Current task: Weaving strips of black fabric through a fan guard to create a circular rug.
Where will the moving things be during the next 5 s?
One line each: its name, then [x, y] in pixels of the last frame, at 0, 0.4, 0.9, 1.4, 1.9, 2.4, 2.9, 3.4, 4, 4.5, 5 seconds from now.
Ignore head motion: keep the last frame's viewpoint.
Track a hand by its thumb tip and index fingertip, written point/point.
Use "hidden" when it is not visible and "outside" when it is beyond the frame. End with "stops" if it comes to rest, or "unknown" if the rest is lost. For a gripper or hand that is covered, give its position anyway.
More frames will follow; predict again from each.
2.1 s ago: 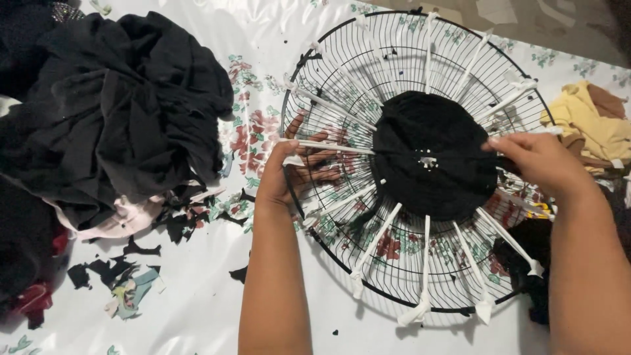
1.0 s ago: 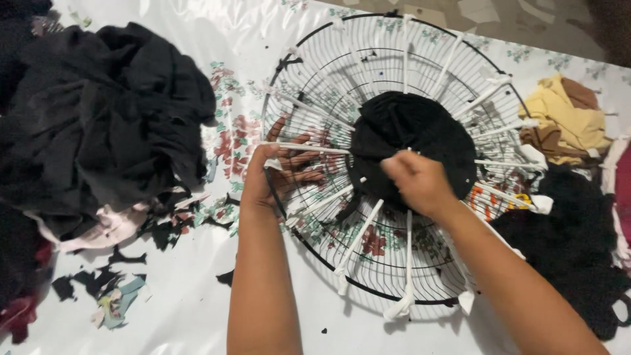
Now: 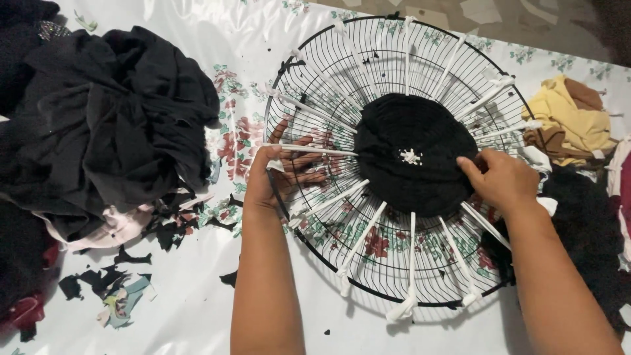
black fabric strip: [414, 172] [442, 174] [390, 164] [406, 179] [400, 187] [333, 121] [345, 129] [394, 162] [424, 143] [361, 173] [383, 208]
left hand: [277, 148]/[287, 123] [277, 146]/[286, 120] [276, 142]/[291, 127] [277, 144]/[287, 121] [229, 136]/[269, 121] [281, 139]/[292, 126] [280, 143]/[290, 124] [282, 143]/[289, 123] [281, 144]/[290, 126] [282, 143]/[297, 134] [278, 139]/[290, 122]
right hand: [458, 164]/[477, 168] [368, 175]/[375, 162] [398, 164]/[401, 153] [432, 191]/[430, 173] [436, 201]/[430, 190] [341, 141]/[337, 128] [346, 171]/[333, 158] [437, 177]/[425, 168] [489, 123]/[488, 115] [381, 206]/[371, 193] [393, 228]/[401, 223]

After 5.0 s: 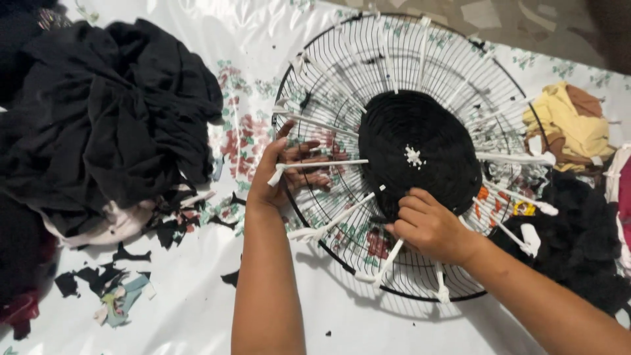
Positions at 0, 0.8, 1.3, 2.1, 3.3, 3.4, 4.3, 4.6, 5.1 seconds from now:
wire fan guard with woven black rug: [413, 156] [399, 142] [391, 133] [393, 133] [390, 135] [390, 135] [390, 132] [389, 134] [396, 154]
black fabric strip: [385, 212] [392, 170] [398, 116] [344, 138] [321, 137] [325, 133] [373, 160] [350, 165] [329, 213]
left hand: [282, 139]/[294, 122] [262, 132]/[286, 128] [278, 137]/[303, 133] [280, 144]/[286, 127] [282, 149]/[305, 141] [282, 150]/[292, 128] [277, 141]/[303, 140] [258, 134]/[279, 122] [270, 145]/[278, 118]
right hand: [394, 232]/[402, 227] [435, 175]/[422, 169] [463, 122]/[459, 115] [352, 172]/[348, 169] [340, 173]/[325, 160] [340, 168]/[327, 155] [405, 154]/[397, 155] [354, 185]/[357, 153] [332, 200]/[326, 177]

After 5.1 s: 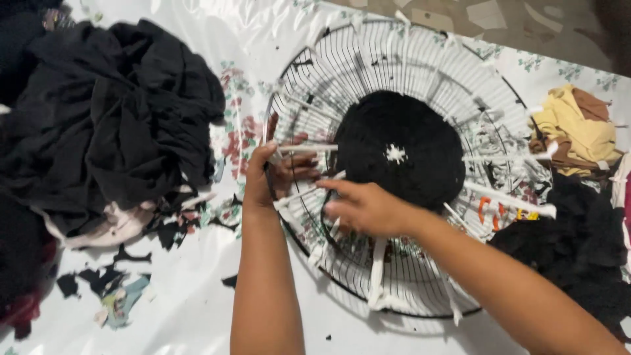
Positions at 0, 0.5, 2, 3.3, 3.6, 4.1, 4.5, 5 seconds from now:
black fabric strip: [326, 212] [350, 219] [350, 219] [350, 219] [350, 219] [350, 219] [347, 183] [382, 201]
left hand: [269, 146]/[278, 120] [271, 155]/[274, 120] [271, 159]/[271, 124] [277, 163]/[275, 126] [273, 159]/[269, 123] [271, 143]/[276, 121] [263, 138]/[286, 128] [268, 138]/[283, 126]
right hand: [332, 200]/[326, 177] [358, 141]/[373, 108] [394, 168]/[415, 129] [427, 112]/[425, 96] [500, 121]/[455, 106] [393, 123]/[392, 117] [346, 199]/[341, 175] [398, 194]/[394, 193]

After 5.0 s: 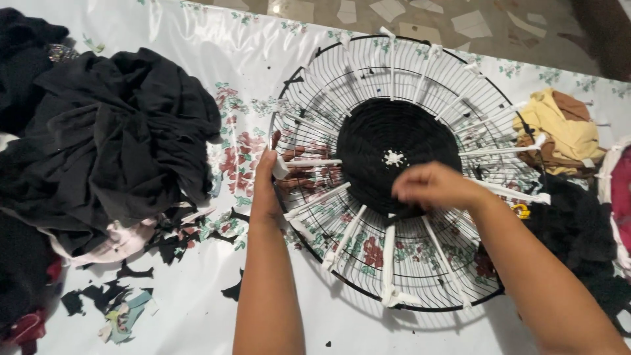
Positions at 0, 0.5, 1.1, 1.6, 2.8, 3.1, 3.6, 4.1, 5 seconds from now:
black fabric strip: [380, 205] [366, 137] [355, 144] [343, 156] [347, 181] [351, 171] [370, 163] [336, 172] [343, 198]
right hand: [398, 199]/[394, 199] [387, 108]/[386, 95] [367, 118]/[363, 114] [339, 150]/[354, 148] [355, 200]/[357, 197] [363, 193]/[359, 170] [393, 179]/[394, 160] [378, 187]/[374, 177] [377, 217]/[370, 210]

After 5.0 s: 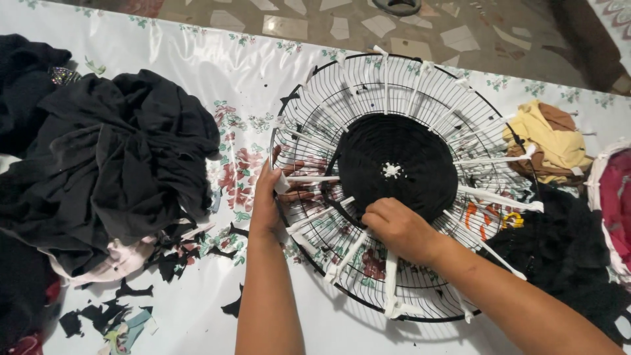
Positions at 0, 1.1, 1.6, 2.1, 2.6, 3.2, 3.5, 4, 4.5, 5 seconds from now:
wire fan guard with woven black rug: [391, 171] [393, 175] [406, 179] [423, 168] stops
black fabric strip: [340, 209] [391, 223] [391, 216] [415, 197] [404, 207] [408, 202] [404, 203] [405, 203] [411, 208] [409, 207]
left hand: [275, 169]/[282, 147] [277, 179]/[252, 159] [317, 207]/[324, 188] [409, 196]/[408, 196] [398, 198]/[396, 194] [404, 199]/[403, 196] [401, 195]/[400, 191] [398, 193]/[402, 200] [405, 195]/[409, 203] [399, 188]/[404, 196]
right hand: [375, 227]/[368, 220] [408, 223]/[406, 213] [415, 214]/[407, 207] [425, 193]/[423, 187] [412, 201]/[406, 200] [413, 200]/[414, 198] [410, 201]/[406, 195] [415, 200]/[410, 196] [427, 207]/[420, 207] [421, 211]/[418, 206]

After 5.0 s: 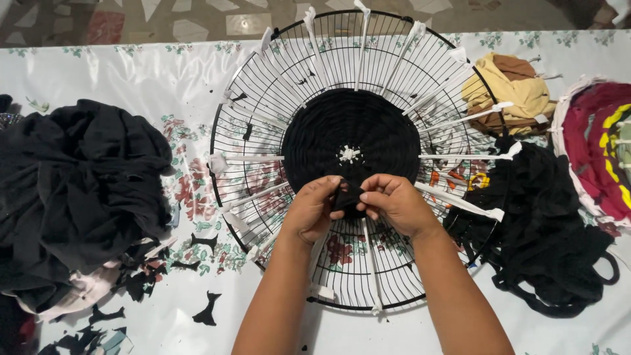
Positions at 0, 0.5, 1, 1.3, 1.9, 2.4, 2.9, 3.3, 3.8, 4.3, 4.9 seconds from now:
black fabric strip: [349, 195] [359, 192] [357, 194] [361, 192] [358, 187] [356, 189] [377, 196] [354, 195] [352, 185] [313, 192] [303, 198]
long black fabric strip: hidden hidden hidden hidden hidden hidden hidden hidden [556, 172] [426, 181] [420, 186]
left hand: [334, 178]/[341, 185] [356, 198]/[357, 174] [351, 187]/[352, 185] [365, 198]/[360, 180] [351, 188]/[353, 175] [355, 187]/[358, 188] [371, 211]/[377, 194] [367, 210]/[357, 177] [361, 193]/[353, 173] [307, 172]/[288, 149] [292, 171]/[257, 156]
right hand: [363, 196]/[361, 192] [368, 196]/[362, 196] [368, 186]/[364, 192] [374, 181]/[368, 191] [373, 190]/[364, 184] [363, 188]/[360, 186] [382, 189]/[378, 187] [471, 160]/[472, 159] [509, 159]/[518, 147] [322, 195]/[315, 178] [322, 196]/[325, 158]

